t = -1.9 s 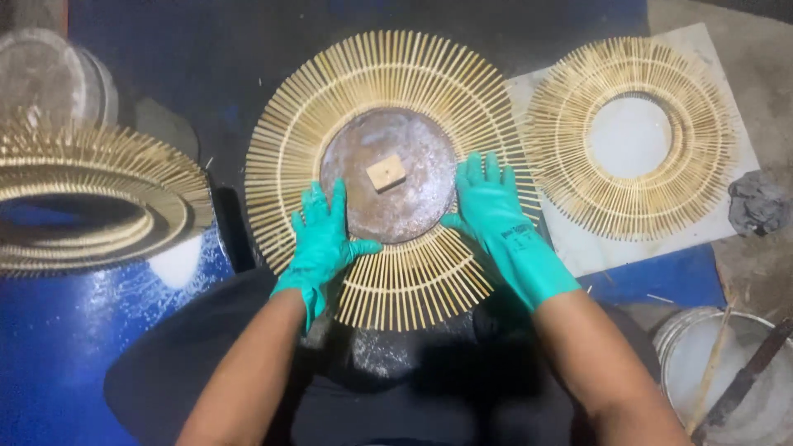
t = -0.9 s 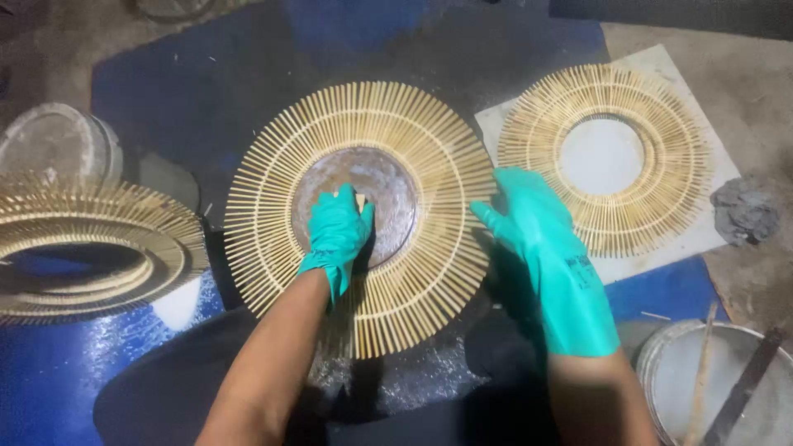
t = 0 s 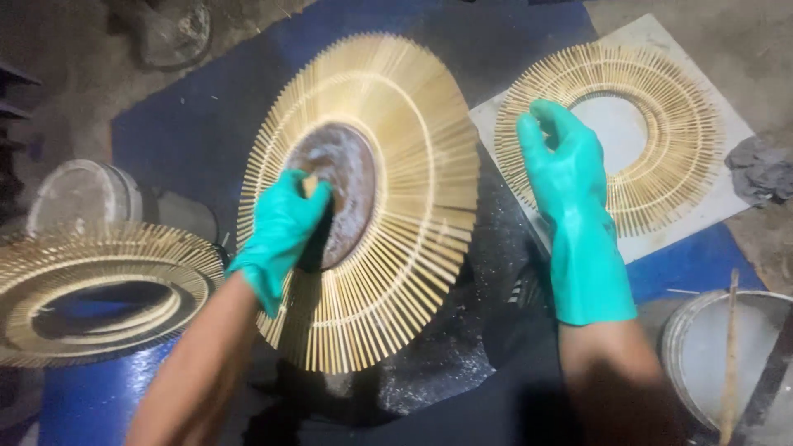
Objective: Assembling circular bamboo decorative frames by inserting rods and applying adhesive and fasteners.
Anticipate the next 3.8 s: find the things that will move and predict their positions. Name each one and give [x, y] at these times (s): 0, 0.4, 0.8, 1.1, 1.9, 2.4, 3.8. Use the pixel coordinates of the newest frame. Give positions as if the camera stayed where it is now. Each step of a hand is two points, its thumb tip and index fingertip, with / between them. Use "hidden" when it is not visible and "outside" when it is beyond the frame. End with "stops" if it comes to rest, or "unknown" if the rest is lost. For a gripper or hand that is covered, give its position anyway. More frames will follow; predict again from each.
large bamboo sunburst frame with brown center disc: [332, 196] [301, 174] [354, 129] [374, 152] [385, 185] [388, 182] [394, 176]
long dark metal blade: [771, 378] hidden hidden hidden hidden hidden outside
thin flat bamboo stick: [731, 357] hidden hidden hidden hidden hidden outside
left hand: [325, 183]/[307, 178] [243, 180]/[254, 166] [199, 174]/[219, 162] [152, 177]/[185, 168] [242, 233]/[269, 226] [244, 234]/[272, 228] [423, 251]/[387, 178]
right hand: [519, 125]/[536, 107] [458, 155]/[469, 141] [480, 173]/[463, 179] [542, 142]/[523, 149] [555, 132]/[554, 137] [550, 127]/[549, 135] outside

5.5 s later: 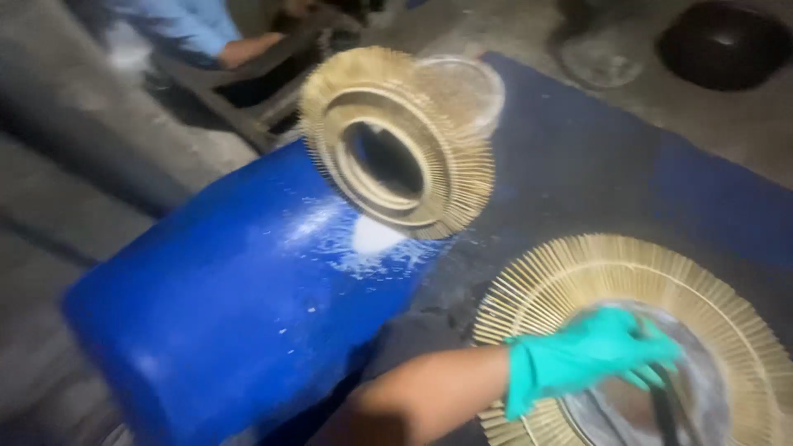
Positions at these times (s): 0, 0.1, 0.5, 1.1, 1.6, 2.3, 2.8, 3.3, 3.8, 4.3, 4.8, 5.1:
large bamboo sunburst frame with brown center disc: [644, 378] [650, 384] [711, 355] [656, 339] [652, 339] [658, 344] stops
thin flat bamboo stick: [663, 378] [677, 416] outside outside outside outside outside outside outside outside outside outside
left hand: [671, 347]/[674, 352] [676, 356]/[682, 355] [740, 421]/[756, 421] [615, 388]/[637, 323] [607, 382]/[632, 323] [616, 391]/[638, 322] [606, 388]/[633, 326] [609, 389]/[626, 317] [618, 389]/[633, 317] [599, 376]/[632, 321] [618, 372]/[631, 319] [626, 389]/[633, 315]

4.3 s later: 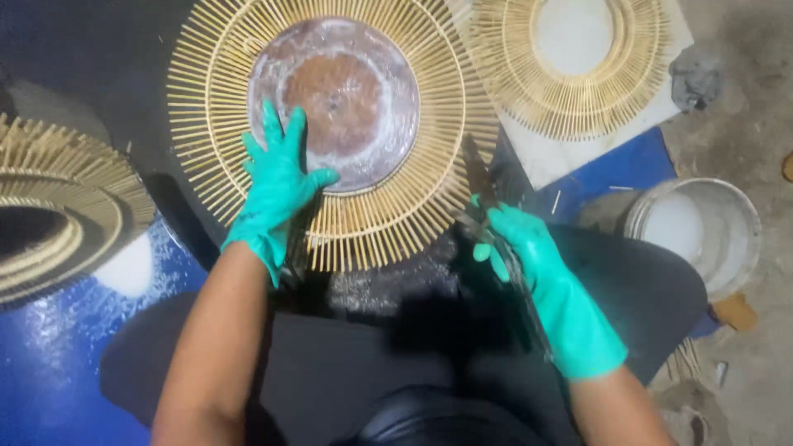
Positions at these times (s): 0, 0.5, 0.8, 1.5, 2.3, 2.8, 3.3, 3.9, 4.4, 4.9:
long dark metal blade: [502, 242] [512, 264] [569, 132] [526, 239] [499, 282] [538, 184] [538, 136] [596, 120] [557, 141] [567, 162]
thin flat bamboo stick: [477, 225] [475, 242] [527, 150] [505, 188] [476, 240] [495, 195] [509, 159] [507, 115] [475, 158] [449, 193]
left hand: [335, 186]/[301, 119] [338, 169]/[300, 118] [351, 177]/[292, 116] [350, 186]/[291, 122] [336, 185]/[294, 120] [345, 182]/[303, 122] [344, 194]/[295, 123] [339, 185]/[292, 126] [336, 184]/[289, 119] [333, 191]/[291, 125]
right hand: [496, 219]/[478, 213] [497, 216]/[490, 225] [530, 147]/[567, 113] [522, 214]/[514, 213] [491, 234]/[478, 229] [513, 209]/[522, 189] [506, 154]/[521, 153] [539, 127]/[551, 117] [484, 169]/[489, 171] [474, 175]/[476, 174]

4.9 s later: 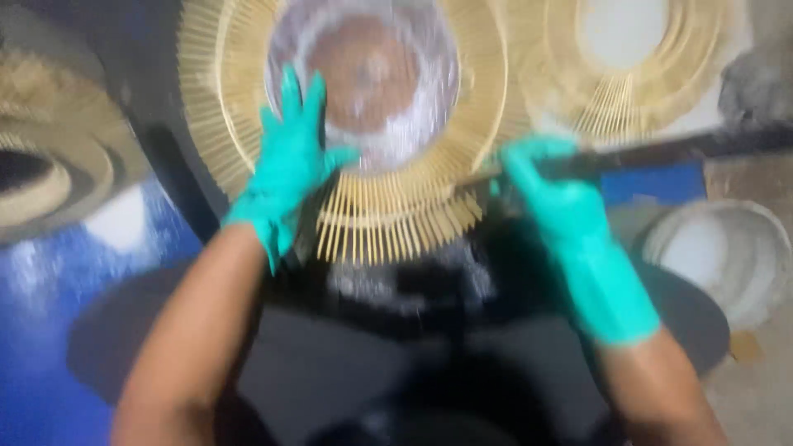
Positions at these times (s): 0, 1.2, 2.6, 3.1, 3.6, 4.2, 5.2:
large bamboo sunburst frame with brown center disc: [363, 77] [368, 92] [361, 86] [362, 92] [360, 100] [362, 99] [370, 99]
long dark metal blade: [626, 159] [640, 103] [642, 153] [637, 158] [638, 157] [616, 113] [540, 259]
thin flat bamboo stick: [483, 177] [583, 136] [493, 173] [488, 168] [508, 157] [561, 148] [528, 230]
left hand: [354, 159]/[317, 81] [347, 166]/[323, 104] [354, 172]/[310, 89] [340, 166]/[312, 94] [343, 181]/[306, 99] [355, 191]/[315, 99] [360, 184]/[321, 94]
right hand: [516, 160]/[516, 160] [577, 125]/[586, 136] [552, 137]/[545, 140] [539, 142]/[530, 146] [542, 142]/[546, 142] [561, 139]/[568, 143] [537, 221]/[520, 217]

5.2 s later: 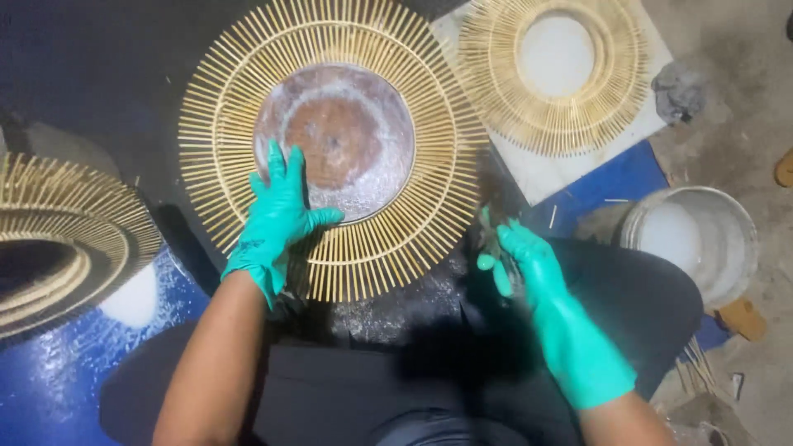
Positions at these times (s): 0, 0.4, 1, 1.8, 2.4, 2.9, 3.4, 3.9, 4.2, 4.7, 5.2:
large bamboo sunburst frame with brown center disc: [335, 142] [341, 136] [335, 125] [326, 125] [314, 129] [313, 134] [310, 126] [309, 122] [307, 119] [307, 112] [307, 125]
long dark metal blade: [506, 260] [593, 137] [529, 125] [565, 172] [586, 122] [541, 131] [507, 138] [518, 143] [534, 160] [537, 150] [561, 138]
thin flat bamboo stick: [491, 235] [497, 197] [505, 145] [449, 181] [482, 134] [481, 148] [480, 159] [448, 170] [421, 180] [434, 180] [447, 179]
left hand: [336, 217]/[292, 144] [324, 212]/[303, 152] [338, 203]/[284, 137] [336, 199]/[280, 137] [315, 196]/[269, 134] [323, 191]/[265, 139] [330, 196]/[267, 139] [330, 194]/[264, 135] [328, 191]/[259, 131] [323, 190]/[262, 124] [320, 201]/[266, 140]
right hand: [496, 226]/[482, 225] [548, 159]/[557, 141] [499, 143]/[512, 137] [491, 156]/[487, 152] [508, 137]/[508, 136] [506, 143]/[515, 143] [473, 155]/[482, 159] [471, 151]/[475, 156] [466, 160]/[457, 159] [464, 162]/[460, 161] [479, 146]/[479, 145]

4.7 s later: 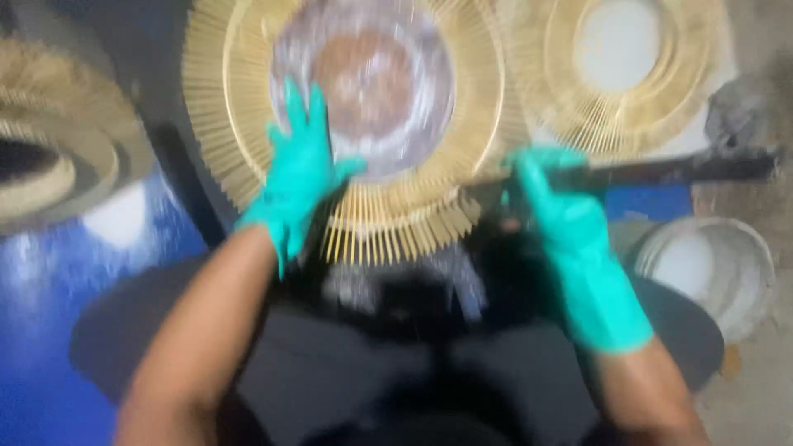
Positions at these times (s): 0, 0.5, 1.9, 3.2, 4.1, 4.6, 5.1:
large bamboo sunburst frame with brown center disc: [362, 85] [359, 99] [360, 103] [368, 110] [363, 101] [367, 102] [372, 99]
long dark metal blade: [619, 175] [648, 166] [503, 268] [524, 267] [572, 165] [535, 241] [568, 141]
thin flat bamboo stick: [494, 185] [506, 186] [495, 235] [499, 242] [525, 167] [505, 233] [545, 159]
left hand: [363, 172]/[312, 91] [358, 182]/[312, 108] [372, 176]/[313, 102] [354, 170]/[328, 107] [362, 185]/[322, 111] [356, 183]/[328, 114] [363, 190]/[323, 118]
right hand: [532, 172]/[525, 170] [551, 158]/[549, 156] [513, 239]/[496, 231] [517, 224]/[505, 209] [546, 172]/[576, 146] [526, 227]/[527, 205] [536, 154]/[554, 151]

